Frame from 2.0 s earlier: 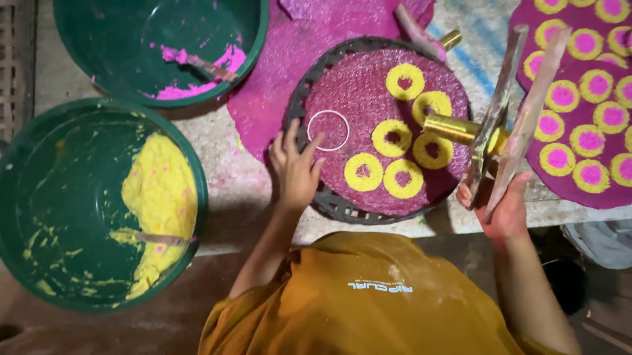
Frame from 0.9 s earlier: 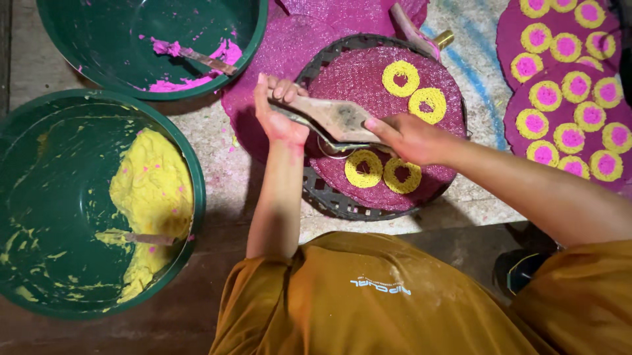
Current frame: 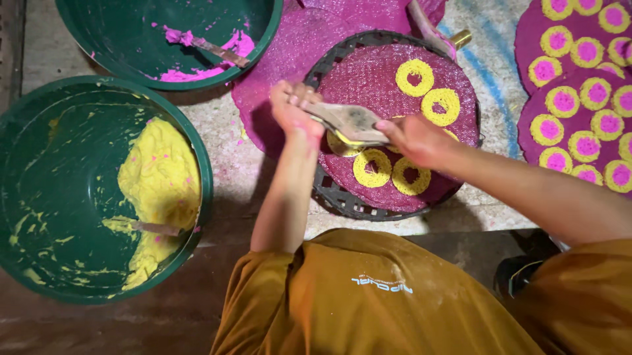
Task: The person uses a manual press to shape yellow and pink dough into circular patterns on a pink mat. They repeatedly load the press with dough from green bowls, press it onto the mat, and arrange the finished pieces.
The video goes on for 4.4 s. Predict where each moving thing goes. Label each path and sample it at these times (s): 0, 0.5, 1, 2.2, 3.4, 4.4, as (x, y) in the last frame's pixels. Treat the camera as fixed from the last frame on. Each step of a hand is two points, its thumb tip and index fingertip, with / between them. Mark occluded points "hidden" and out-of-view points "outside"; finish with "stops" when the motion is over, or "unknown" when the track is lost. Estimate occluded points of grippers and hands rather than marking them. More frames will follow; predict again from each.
wooden and brass press with yellow dough residue: (354, 125) (406, 92) (499, 145) outside outside outside
thin white ring mold: (345, 140) (340, 145) (354, 127) (336, 114) stops
flat spatula with yellow dough: (150, 227) (150, 227) (150, 227) (150, 227) hidden (47, 249)
left hand: (284, 80)/(287, 95) (342, 146)/(321, 98) (351, 155)/(347, 94) (198, 339)/(207, 322) outside outside
right hand: (377, 123)/(389, 140) (440, 104)/(435, 127) (528, 184)/(481, 181) outside/(254, 348) (43, 226)/(48, 216) outside

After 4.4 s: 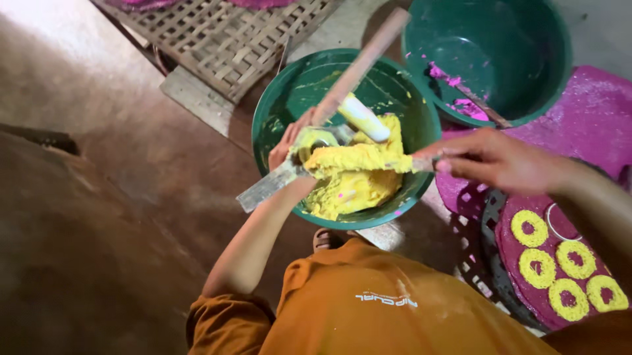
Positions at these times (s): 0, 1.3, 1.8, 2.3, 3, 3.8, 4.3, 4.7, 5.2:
wooden and brass press with yellow dough residue: (318, 143) (328, 112) (296, 100) (320, 160) (287, 130) (332, 126) (536, 274) outside outside
flat spatula with yellow dough: (380, 163) (361, 148) (355, 139) (343, 163) (354, 138) (372, 174) stops
round black woven tray with pink mat: (553, 251) (553, 251) (553, 251) (553, 251) (553, 251) (553, 251) (553, 251) (553, 251) (542, 240)
left hand: (328, 151)/(319, 115) (335, 131)/(325, 102) (308, 118)/(305, 91) (334, 173)/(328, 141) (306, 139)/(296, 107) (338, 161)/(347, 147) (498, 282)/(500, 258) (609, 325)/outside (506, 172)/(509, 163)
right hand: (438, 169)/(413, 159) (376, 165)/(373, 145) (387, 157)/(374, 132) (375, 178)/(365, 166) (408, 159)/(394, 143) (397, 171)/(401, 127) (623, 343)/(631, 300) outside outside

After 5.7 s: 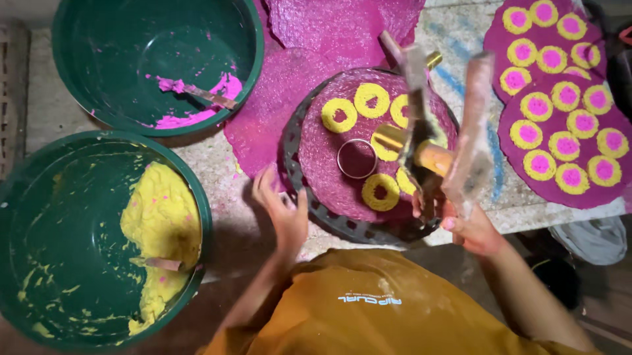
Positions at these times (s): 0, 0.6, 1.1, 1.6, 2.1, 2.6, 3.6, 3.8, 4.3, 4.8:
wooden and brass press with yellow dough residue: (430, 153) (396, 139) (382, 133) (382, 131) (366, 132) (468, 148) (406, 140) (349, 150) (324, 133) (311, 122)
thin white ring mold: (357, 159) (357, 159) (357, 159) (357, 159) (357, 159) (357, 148) (312, 148) stops
left hand: (301, 191)/(270, 169) (321, 84)/(345, 59) (307, 80)/(317, 77) (315, 81)/(323, 83) (297, 73)/(313, 77) (358, 174)/(355, 115) (315, 140)/(302, 95) (246, 95)/(292, 79) (231, 100)/(252, 107) (218, 87)/(238, 96)
right hand: (447, 223)/(422, 190) (463, 156)/(433, 182) (426, 143)/(416, 179) (419, 141)/(422, 173) (405, 148)/(407, 179) (516, 170)/(481, 167) (445, 160)/(419, 177) (391, 151)/(388, 183) (352, 135)/(366, 159) (337, 131)/(343, 130)

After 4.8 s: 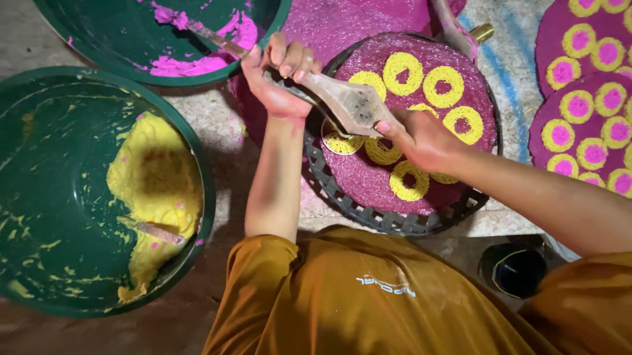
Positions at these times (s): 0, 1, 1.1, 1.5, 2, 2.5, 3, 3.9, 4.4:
wooden and brass press with yellow dough residue: (353, 108) (492, 126) (508, 139) (520, 165) (368, 312) outside outside outside outside
thin white ring mold: (343, 134) (349, 136) (358, 150) (369, 190) (369, 184) stops
flat spatula with yellow dough: (153, 231) (153, 231) (153, 231) (153, 231) (153, 231) (153, 231) (153, 231) (143, 294) (72, 299)
left hand: (253, 49)/(274, 64) (360, 162)/(346, 103) (365, 180)/(352, 122) (377, 220)/(376, 159) (359, 271)/(366, 277) outside outside/(12, 344) outside (21, 319)/outside
right hand: (381, 124)/(382, 120) (530, 169)/(485, 156) (547, 187)/(497, 168) (552, 222)/(507, 198) (443, 339)/(433, 274) outside outside (155, 293)/(171, 289) (109, 296)/(106, 270)

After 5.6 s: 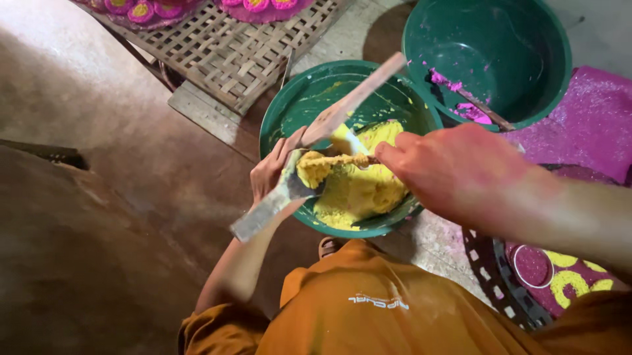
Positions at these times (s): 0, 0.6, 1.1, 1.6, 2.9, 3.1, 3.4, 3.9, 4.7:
wooden and brass press with yellow dough residue: (308, 166) (288, 146) (296, 128) (313, 137) outside outside outside (623, 271) (622, 271)
flat spatula with yellow dough: (344, 161) (310, 126) (330, 141) (358, 176) stops
left hand: (314, 176)/(301, 139) (300, 143)/(286, 123) (307, 137)/(287, 118) (330, 169)/(336, 156) outside (617, 214)/outside (582, 197)/(602, 184) (551, 193)/(565, 191) (562, 190)/(587, 191)
right hand: (422, 175)/(399, 160) (364, 161)/(340, 129) (356, 165)/(347, 139) (378, 169)/(380, 130) outside outside outside outside outside

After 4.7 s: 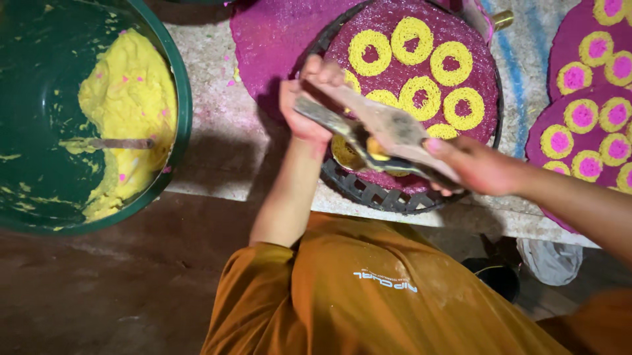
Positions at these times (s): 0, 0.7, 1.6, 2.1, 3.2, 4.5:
wooden and brass press with yellow dough residue: (383, 140) (521, 93) outside stops
wooden and brass press with pink dough residue: (482, 20) (482, 20) (433, 24) (454, 30) (164, 278) outside
thin white ring mold: (351, 151) (345, 150) (243, 183) (242, 181) (249, 189) (249, 189)
left hand: (298, 81)/(316, 73) (363, 173)/(328, 129) (261, 192)/(227, 171) (265, 185)/(226, 161) (40, 324)/(74, 275) outside
right hand: (435, 144)/(429, 178) (575, 147)/(491, 131) (440, 18)/(460, 21) (471, 28)/(472, 38) (60, 323)/(110, 285) outside

